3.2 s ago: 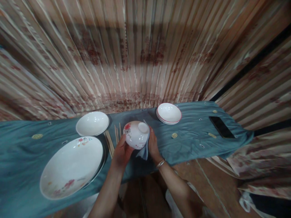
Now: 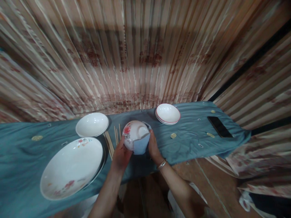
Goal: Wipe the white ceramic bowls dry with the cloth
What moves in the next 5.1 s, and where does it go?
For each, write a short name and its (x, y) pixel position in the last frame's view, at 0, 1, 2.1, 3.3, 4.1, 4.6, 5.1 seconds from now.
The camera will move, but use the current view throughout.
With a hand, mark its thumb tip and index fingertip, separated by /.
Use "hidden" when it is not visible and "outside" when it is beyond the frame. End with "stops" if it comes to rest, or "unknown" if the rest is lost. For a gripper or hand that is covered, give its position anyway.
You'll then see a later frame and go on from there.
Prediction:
white bowl with red flowers: (135, 133) hidden (130, 135) (142, 128) (139, 135) (134, 134) (130, 134)
light blue cloth: (141, 144) (141, 139) (139, 133) (133, 134) (148, 145) (141, 147) (139, 147)
right hand: (151, 131)/(147, 126) (142, 139)/(140, 128) (141, 145)/(136, 134) (134, 148)/(130, 134) (150, 127)/(146, 121) (150, 131)/(146, 124) (137, 145)/(146, 130)

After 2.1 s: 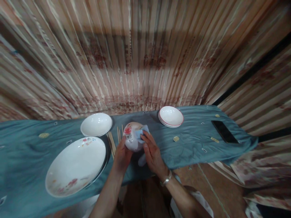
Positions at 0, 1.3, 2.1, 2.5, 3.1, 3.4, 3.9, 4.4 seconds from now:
white bowl with red flowers: (133, 136) (145, 129) (142, 136) (137, 135) (133, 134) (132, 135) (138, 132) (145, 129)
light blue cloth: (142, 134) (136, 135) (151, 146) (144, 148) (141, 148) (142, 139) (134, 138) (136, 133)
left hand: (127, 135)/(133, 130) (136, 144)/(136, 141) (135, 139)/(137, 140) (128, 134)/(134, 130) (124, 134)/(131, 130) (124, 134)/(131, 131) unknown
right hand: (144, 146)/(139, 135) (137, 149)/(133, 135) (153, 128)/(149, 122) (153, 132)/(149, 126) (139, 146)/(149, 132) (135, 149)/(145, 134) (135, 150)/(130, 140) (135, 146)/(133, 132)

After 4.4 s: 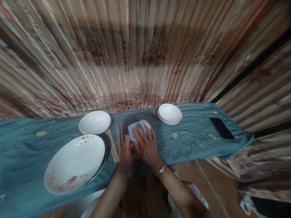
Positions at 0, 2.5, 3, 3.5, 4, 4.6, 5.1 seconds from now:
white bowl with red flowers: (144, 126) (133, 132) (136, 131) (143, 133) (144, 132) (136, 130) (134, 132)
light blue cloth: (135, 130) (141, 146) (141, 137) (143, 142) (149, 138) (142, 134) (154, 126)
left hand: (131, 135)/(136, 137) (126, 133)/(134, 128) (127, 132)/(139, 132) (137, 138)/(141, 141) (141, 139)/(141, 144) (134, 134)/(137, 134) unknown
right hand: (134, 143)/(133, 129) (133, 147)/(145, 129) (132, 145)/(143, 125) (141, 131)/(147, 119) (158, 122)/(154, 128) (149, 129)/(147, 131) (154, 128)/(152, 126)

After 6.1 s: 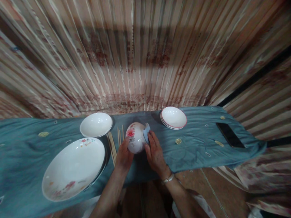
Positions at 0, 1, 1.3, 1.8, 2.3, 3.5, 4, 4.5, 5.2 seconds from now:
white bowl with red flowers: (136, 137) (141, 129) (141, 131) (142, 136) (140, 135) (147, 134) (147, 139) (143, 138) (137, 136)
light blue cloth: (146, 133) (142, 137) (145, 133) (152, 133) (152, 138) (148, 134) (154, 126) (154, 130) (144, 151)
left hand: (129, 138)/(133, 135) (134, 137)/(135, 136) (136, 138)/(138, 138) (136, 136)/(139, 135) (132, 134)/(135, 132) (144, 143)/(144, 145) (142, 142)/(143, 143) unknown
right hand: (146, 145)/(147, 134) (138, 158)/(136, 145) (144, 150)/(142, 138) (153, 143)/(153, 131) (151, 145)/(151, 136) (146, 149)/(145, 136) (156, 131)/(154, 123) (156, 135)/(153, 129) (142, 153)/(142, 143)

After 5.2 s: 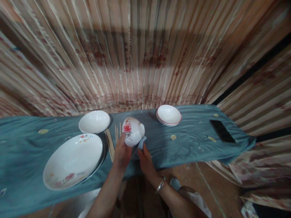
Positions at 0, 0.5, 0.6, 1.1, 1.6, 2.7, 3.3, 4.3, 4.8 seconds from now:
white bowl with red flowers: (133, 131) (139, 131) (141, 132) (145, 138) (149, 142) (141, 133) (137, 133) (140, 131) (136, 140)
light blue cloth: (140, 146) (142, 151) (143, 150) (156, 132) (155, 128) (147, 150) (140, 156) (131, 138) (139, 127)
left hand: (125, 131)/(130, 127) (137, 135)/(137, 141) (138, 136)/(138, 143) (149, 144)/(149, 149) (145, 143)/(143, 151) (133, 135)/(137, 133) (130, 132)/(137, 131) (125, 134)/(133, 135) (129, 135)/(136, 134)
right hand: (138, 148)/(139, 139) (142, 150)/(137, 147) (146, 148)/(142, 143) (156, 142)/(156, 131) (160, 132)/(155, 127) (150, 138)/(147, 139) (140, 150)/(141, 157) (132, 150)/(126, 141) (142, 138)/(136, 129)

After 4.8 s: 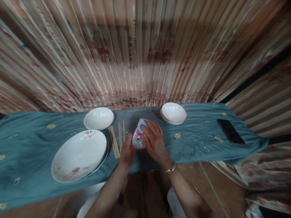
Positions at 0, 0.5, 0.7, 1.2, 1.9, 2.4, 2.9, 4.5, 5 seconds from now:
white bowl with red flowers: (139, 137) (140, 133) (138, 133) (137, 131) (138, 132) (144, 132) (142, 132) (150, 134) (144, 131)
light blue cloth: (142, 125) (152, 133) (152, 134) (142, 138) (149, 132) (150, 129) (153, 138) (159, 125) (153, 143)
left hand: (132, 132)/(139, 132) (129, 131)/(135, 128) (128, 129)/(135, 126) (127, 129)/(136, 126) (129, 130)/(136, 125) (136, 132)/(141, 131) (132, 130)/(138, 126) (143, 133)/(145, 134) (133, 129)/(141, 125)
right hand: (145, 135)/(140, 127) (153, 133)/(151, 128) (150, 139)/(150, 131) (147, 148)/(142, 137) (152, 140)/(148, 134) (154, 137)/(150, 127) (154, 137)/(153, 129) (162, 125)/(157, 119) (157, 130)/(152, 126)

